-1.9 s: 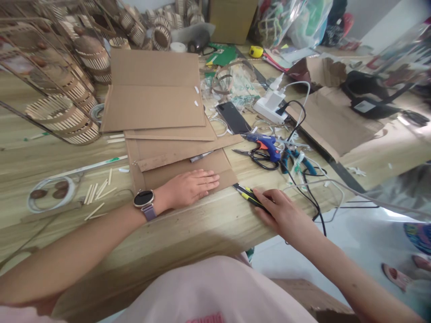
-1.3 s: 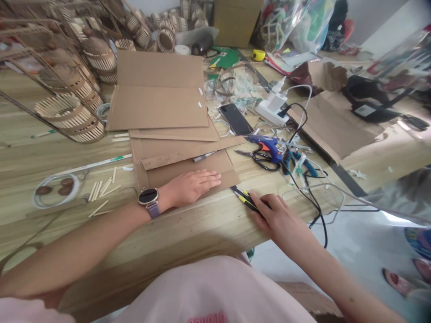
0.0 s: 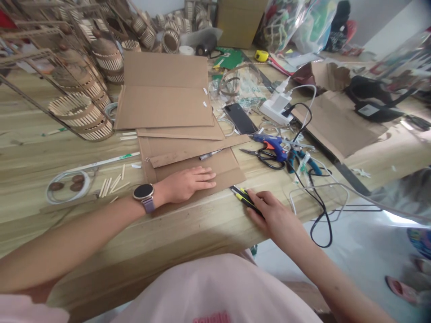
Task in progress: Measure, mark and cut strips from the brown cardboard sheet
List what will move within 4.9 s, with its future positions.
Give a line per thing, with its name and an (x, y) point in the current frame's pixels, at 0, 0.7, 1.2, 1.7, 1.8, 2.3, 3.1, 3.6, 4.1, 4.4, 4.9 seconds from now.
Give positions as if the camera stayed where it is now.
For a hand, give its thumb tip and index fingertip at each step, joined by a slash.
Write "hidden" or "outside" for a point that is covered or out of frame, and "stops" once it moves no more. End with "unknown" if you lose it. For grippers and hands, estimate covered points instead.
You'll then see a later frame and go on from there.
yellow and black utility knife: (249, 201) (242, 205) (232, 207) (224, 210) (222, 210) (205, 217) (168, 228) (160, 237) (190, 232) stops
narrow cardboard strip: hidden hidden hidden hidden hidden hidden hidden hidden (215, 190) (204, 196) (218, 150)
left hand: (194, 182)/(214, 186) (193, 182)/(215, 186) (193, 182)/(214, 185) (193, 182)/(215, 184) (193, 182)/(215, 184) (196, 182)/(215, 185) (199, 183)/(216, 184) (199, 184)/(216, 186) (201, 191)/(205, 190) (199, 189)/(204, 187) (201, 181)/(201, 181)
right hand: (249, 206)/(244, 192) (246, 210)/(240, 195) (239, 211)/(234, 198) (232, 214)/(228, 200) (231, 215)/(226, 200) (218, 223)/(211, 206) (195, 227)/(186, 214) (193, 227)/(182, 217) (208, 214)/(200, 208) (224, 193)/(220, 192) (217, 163)/(214, 166)

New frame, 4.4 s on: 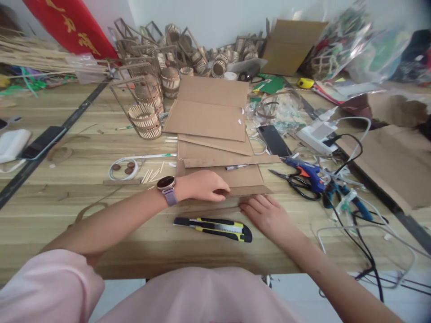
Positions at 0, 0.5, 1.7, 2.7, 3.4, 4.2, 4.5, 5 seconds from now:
narrow cardboard strip: (226, 205) (251, 164) (199, 158) (193, 128) (195, 129) (217, 130) (218, 134) (224, 146)
left hand: (223, 197)/(228, 197) (229, 189)/(228, 190) (216, 188)/(214, 187) (218, 189)/(213, 188) (218, 190)/(214, 188) (220, 195)/(220, 190) (217, 195)/(218, 197) (219, 195)/(217, 199)
right hand: (247, 209)/(242, 206) (249, 176)/(244, 179) (221, 201)/(216, 201) (218, 197)/(213, 200) (218, 198)/(216, 202) (224, 195)/(224, 200) stops

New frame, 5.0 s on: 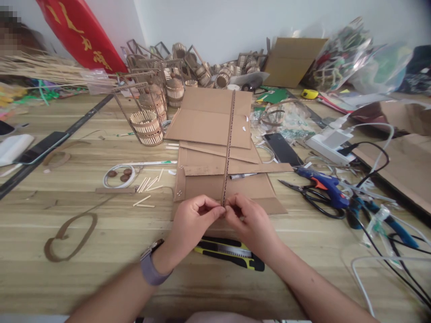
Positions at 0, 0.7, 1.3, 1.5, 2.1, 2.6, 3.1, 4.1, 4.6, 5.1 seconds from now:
narrow cardboard strip: (229, 151) (238, 157) (235, 165) (233, 173) (223, 177) (223, 176) (226, 178) (241, 176) (238, 177) (235, 180)
left hand: (223, 208)/(221, 213) (216, 211)/(221, 210) (213, 213)/(215, 223) (216, 213)/(218, 220) (219, 214)/(222, 222) (220, 215)/(223, 221) (216, 214)/(218, 222) (214, 214)/(219, 223) (218, 215)/(220, 221) (219, 213)/(220, 224)
right hand: (229, 208)/(228, 215) (228, 207)/(228, 215) (228, 210)/(228, 217) (232, 209)/(232, 217) (231, 213)/(227, 218) (232, 210)/(230, 216) (228, 216)/(223, 218) (230, 214)/(228, 218) (230, 214)/(227, 217) (232, 217)/(228, 219)

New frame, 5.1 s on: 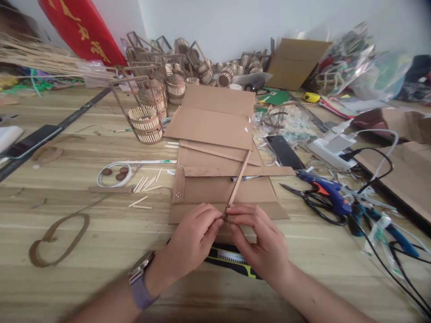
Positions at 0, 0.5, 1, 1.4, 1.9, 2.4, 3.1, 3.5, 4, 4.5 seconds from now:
narrow cardboard strip: (238, 184) (214, 188) (205, 185) (203, 185) (207, 184) (209, 175) (214, 177) (217, 181) (224, 181) (230, 176)
left hand: (220, 218)/(222, 230) (226, 230)/(228, 237) (225, 230)/(226, 240) (226, 229)/(229, 239) (226, 227)/(228, 234) (226, 232)/(228, 229) (227, 227)/(230, 232) (223, 221)/(230, 227) (226, 226)/(228, 231) (226, 222)/(223, 230)
right hand: (235, 222)/(230, 226) (236, 230)/(231, 224) (239, 231)/(227, 226) (240, 223)/(232, 227) (237, 222)/(230, 223) (236, 220)/(233, 226) (240, 222)/(235, 228) (238, 218)/(233, 222) (235, 219)/(233, 225) (234, 221)/(230, 226)

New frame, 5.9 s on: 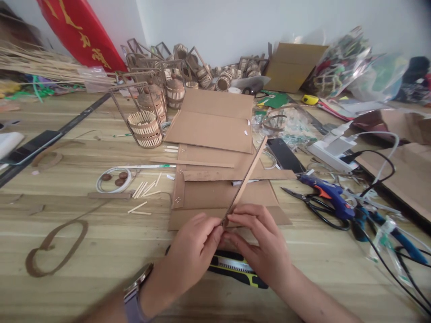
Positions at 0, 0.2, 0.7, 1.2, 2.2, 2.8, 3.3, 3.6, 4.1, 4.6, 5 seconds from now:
narrow cardboard strip: (245, 181) (237, 183) (230, 193) (233, 190) (225, 190) (229, 187) (233, 185) (227, 188) (234, 185) (223, 192) (224, 190)
left hand: (218, 224)/(220, 238) (219, 226)/(221, 241) (225, 230)/(225, 245) (230, 237)/(230, 251) (227, 229)/(220, 245) (222, 228)/(222, 246) (223, 228)/(220, 244) (224, 228)/(222, 247) (224, 227)/(220, 245) (226, 229)/(222, 245) (221, 228)/(220, 245)
right hand: (229, 229)/(228, 219) (229, 232)/(224, 222) (234, 233)/(231, 233) (241, 231)/(239, 237) (237, 233)/(230, 237) (239, 232)/(233, 238) (236, 234)/(231, 238) (240, 232)/(235, 240) (232, 233)/(231, 237) (238, 233)/(234, 240) (234, 230)/(231, 236)

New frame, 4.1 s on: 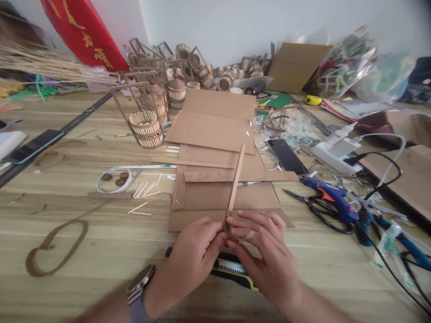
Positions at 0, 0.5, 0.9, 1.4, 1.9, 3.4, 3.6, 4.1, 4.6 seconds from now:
narrow cardboard strip: (235, 187) (224, 194) (225, 192) (223, 194) (220, 193) (220, 194) (219, 194) (221, 196) (237, 191)
left hand: (225, 229)/(220, 248) (227, 231)/(223, 248) (222, 230)/(221, 248) (221, 231)/(221, 250) (217, 231)/(219, 248) (216, 229)/(211, 251) (214, 228)/(209, 250) (217, 230)/(208, 250) (218, 229)/(219, 244)

